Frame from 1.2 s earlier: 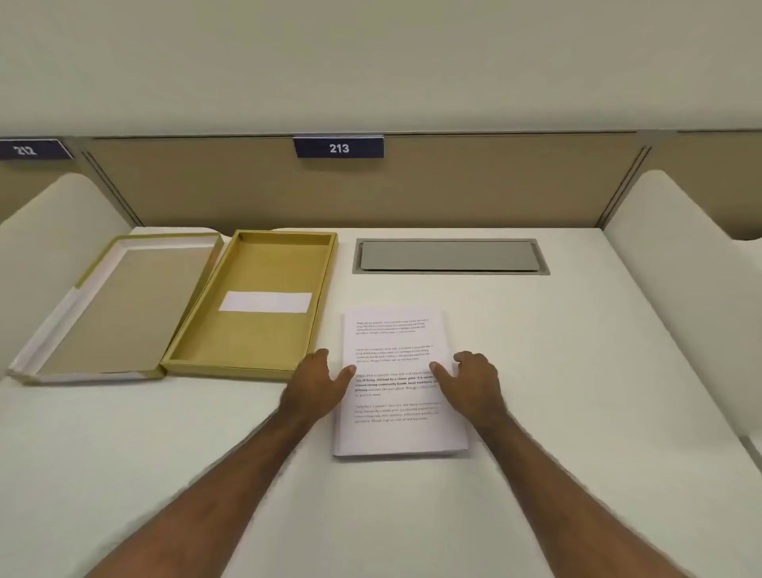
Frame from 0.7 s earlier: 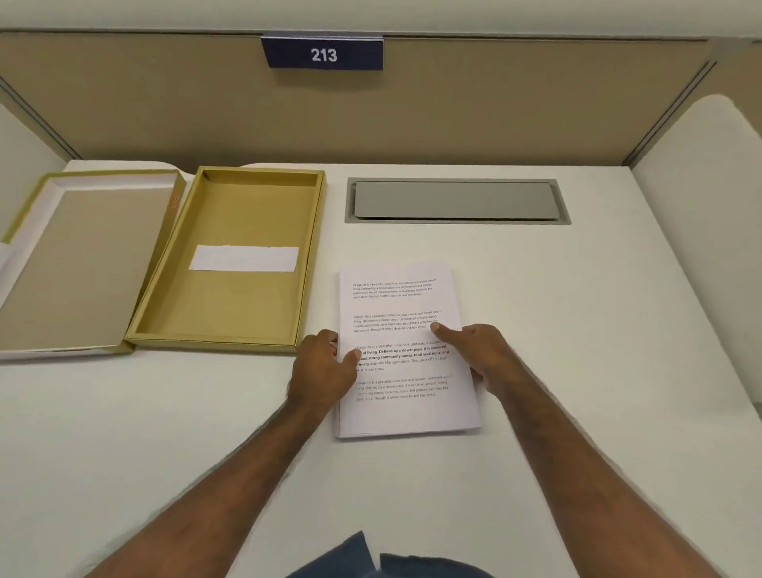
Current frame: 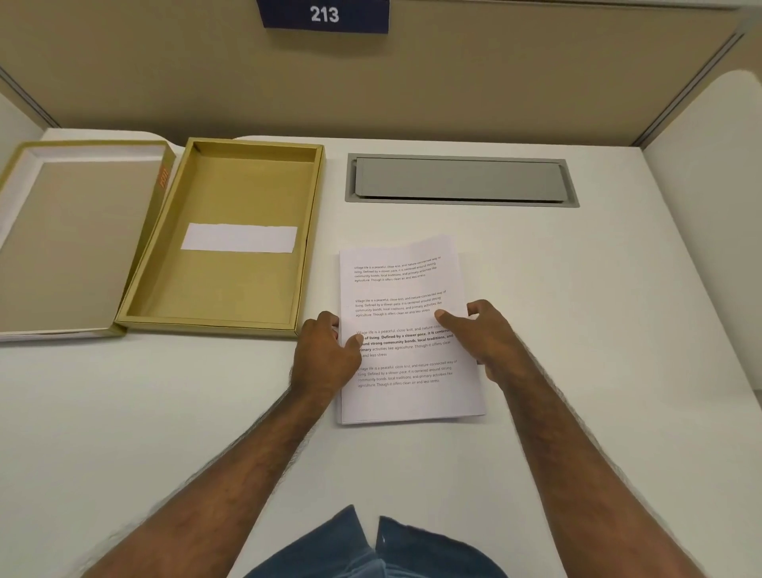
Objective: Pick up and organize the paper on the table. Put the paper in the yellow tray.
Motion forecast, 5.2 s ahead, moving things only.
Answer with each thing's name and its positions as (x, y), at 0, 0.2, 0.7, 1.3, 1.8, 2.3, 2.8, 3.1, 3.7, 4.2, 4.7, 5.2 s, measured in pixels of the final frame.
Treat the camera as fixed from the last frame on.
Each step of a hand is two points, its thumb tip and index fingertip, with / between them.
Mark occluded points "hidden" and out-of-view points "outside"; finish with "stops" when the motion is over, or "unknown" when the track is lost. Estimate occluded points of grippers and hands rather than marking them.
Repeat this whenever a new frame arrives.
stack of printed white paper: (406, 329) (406, 328) (406, 329) (409, 314) (438, 297) (440, 303) (439, 292) (440, 301) (431, 292) (430, 296) (369, 329) (223, 246)
left hand: (358, 335)/(337, 326) (357, 335)/(337, 327) (358, 335)/(337, 326) (369, 298)/(356, 302) (390, 301)/(367, 260) (399, 306)/(362, 256) (393, 295)/(364, 250) (400, 330)/(361, 269) (370, 329)/(365, 292) (368, 340)/(367, 310) (308, 393)/(312, 360) (174, 300)/(186, 284)
right hand: (438, 309)/(459, 313) (435, 307)/(454, 312) (436, 315)/(436, 315) (448, 324)/(448, 297) (481, 320)/(501, 275) (486, 318)/(515, 274) (485, 312)/(508, 274) (475, 335)/(499, 290) (480, 335)/(482, 309) (474, 344)/(473, 324) (422, 373)/(414, 354) (281, 282)/(276, 275)

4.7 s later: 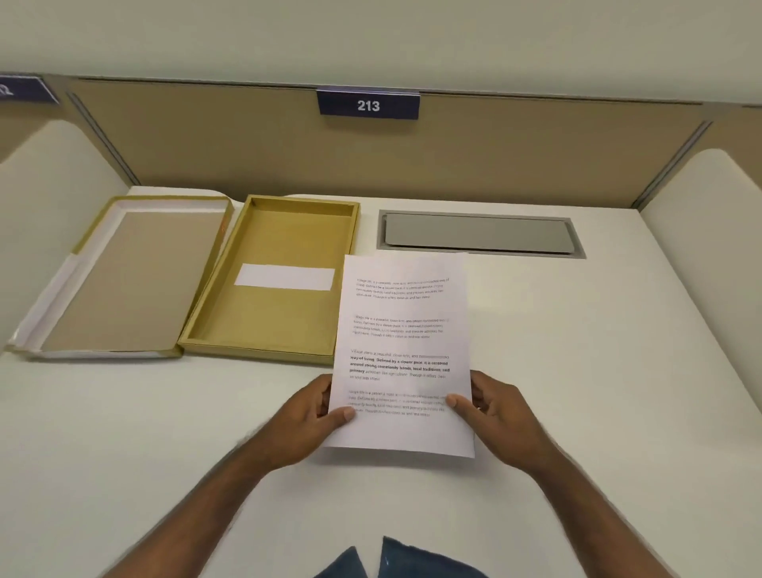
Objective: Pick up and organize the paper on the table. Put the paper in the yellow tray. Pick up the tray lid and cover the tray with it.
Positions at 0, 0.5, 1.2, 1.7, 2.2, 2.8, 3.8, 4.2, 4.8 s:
stack of printed white paper: (402, 352) (278, 278) (276, 266) (268, 267) (267, 266) (249, 262) stops
yellow tray lid: (135, 277) (135, 277) (135, 277) (135, 277) (135, 277) (135, 277) (120, 272) (158, 208) (287, 247)
left hand: (347, 409)/(350, 380) (235, 323)/(244, 311) (244, 300)/(236, 292) (241, 334)/(232, 276) (246, 331)/(229, 282) (203, 304)/(192, 279) (67, 322)/(76, 327) (110, 287)/(95, 274) (214, 314)/(193, 276)
right hand: (449, 394)/(441, 378) (326, 311)/(321, 305) (307, 291)/(324, 293) (275, 333)/(302, 270) (261, 300)/(310, 269) (253, 295)/(279, 274) (112, 337)/(109, 326) (131, 226)/(156, 220) (309, 264)/(308, 263)

